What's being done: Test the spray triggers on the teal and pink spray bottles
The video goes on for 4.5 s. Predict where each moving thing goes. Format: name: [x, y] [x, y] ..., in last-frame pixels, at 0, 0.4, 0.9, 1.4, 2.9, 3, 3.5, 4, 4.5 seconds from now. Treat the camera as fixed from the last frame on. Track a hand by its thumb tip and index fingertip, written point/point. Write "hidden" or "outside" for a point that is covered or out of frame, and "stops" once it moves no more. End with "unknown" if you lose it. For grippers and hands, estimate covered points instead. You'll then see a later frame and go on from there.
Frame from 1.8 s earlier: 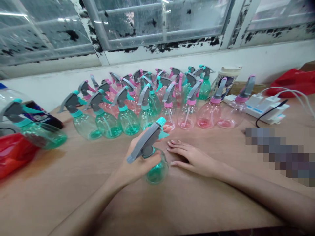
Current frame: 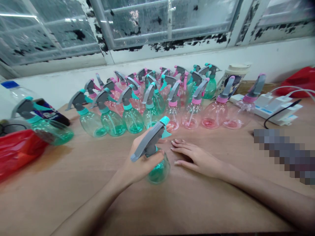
teal spray bottle with grey trigger head: [156, 159] [155, 159] [155, 158] [156, 158] [155, 159] [156, 159] [155, 162] [120, 175] [38, 165]
teal spray bottle with grey trigger head: [91, 119] [91, 119] [91, 119] [91, 119] [91, 119] [91, 119] [91, 119] [91, 119] [90, 126]
left hand: [163, 150]/[166, 137] [164, 150]/[166, 135] [165, 149]/[165, 133] [164, 149]/[165, 132] [165, 146]/[164, 135] [166, 146]/[163, 137] [164, 161]/[160, 140] [123, 178]/[120, 165] [37, 161]/[36, 160]
right hand: [177, 165]/[170, 150] [177, 165]/[170, 150] [177, 165]/[170, 149] [177, 165]/[170, 150] [177, 165]/[170, 150] [177, 165]/[170, 150] [176, 165]/[170, 151] [155, 151]/[153, 145] [79, 132]/[85, 119]

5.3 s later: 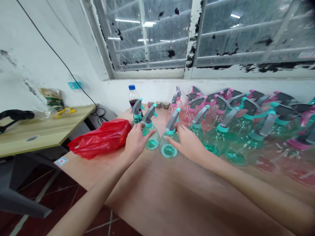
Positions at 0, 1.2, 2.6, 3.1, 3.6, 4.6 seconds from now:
teal spray bottle with grey trigger head: [150, 132] [160, 120] stops
teal spray bottle with grey trigger head: [170, 139] [191, 173] outside outside outside outside
left hand: [155, 130]/[147, 127] [190, 171]/[187, 140] outside outside outside outside
right hand: [167, 137]/[171, 129] [190, 178]/[196, 166] [305, 213]/[286, 190] [308, 214]/[287, 189] stops

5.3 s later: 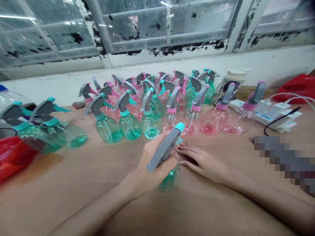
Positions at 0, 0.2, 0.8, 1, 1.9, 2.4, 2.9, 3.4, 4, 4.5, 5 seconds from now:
left hand: [173, 155]/[179, 152] [174, 154]/[180, 150] [174, 155]/[177, 152] [175, 155]/[176, 152] [174, 153]/[178, 148] [174, 152]/[181, 140] [174, 151]/[179, 146] [172, 152]/[178, 146] [172, 152]/[180, 140] [172, 152]/[175, 148] [175, 151]/[177, 146]

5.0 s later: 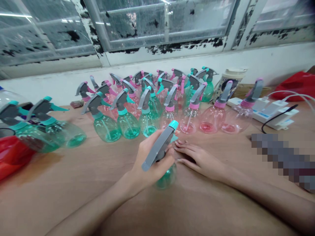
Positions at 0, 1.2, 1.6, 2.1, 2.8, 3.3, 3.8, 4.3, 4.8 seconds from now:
teal spray bottle with grey trigger head: [164, 162] [164, 162] [157, 164] [78, 170] [82, 139] [82, 135] [83, 131] [83, 128] [83, 128]
teal spray bottle with grey trigger head: [105, 123] [105, 123] [105, 123] [105, 123] [105, 123] [105, 129] [101, 134] [94, 158] [102, 217]
left hand: [172, 149]/[174, 144] [175, 159]/[165, 136] [165, 170]/[157, 152] [82, 170]/[77, 165] [86, 139]/[74, 133] [86, 135]/[76, 129] [88, 132]/[78, 125] [74, 163]/[73, 147] [116, 200]/[117, 164]
right hand: [180, 161]/[173, 149] [180, 161]/[173, 150] [180, 161]/[173, 151] [160, 156]/[157, 150] [99, 127]/[107, 115] [97, 127]/[106, 121] [93, 134]/[102, 128] [83, 166]/[96, 148] outside/[107, 193]

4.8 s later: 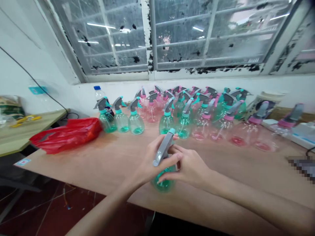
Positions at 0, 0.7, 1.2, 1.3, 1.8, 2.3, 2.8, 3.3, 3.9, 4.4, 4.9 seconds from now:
teal spray bottle with grey trigger head: [164, 167] [187, 157] [189, 155] [188, 154] [190, 148] [191, 147] stops
left hand: [180, 155]/[178, 138] [199, 142]/[200, 136] [200, 141]/[198, 142] [199, 139]/[201, 136] [203, 140]/[204, 130] [199, 141]/[203, 132] [200, 141]/[205, 132] [201, 139]/[203, 135] [199, 138]/[201, 128] [199, 139]/[203, 130] [198, 140]/[204, 130]
right hand: [157, 181]/[161, 159] [211, 163]/[205, 152] stops

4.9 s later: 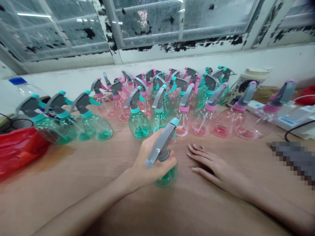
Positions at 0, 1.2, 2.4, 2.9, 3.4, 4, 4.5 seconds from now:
left hand: [171, 152]/[179, 136] [170, 149]/[176, 135] [169, 152]/[172, 145] [170, 149]/[175, 135] [170, 149]/[175, 135] [171, 151]/[174, 139] [171, 148]/[173, 137]

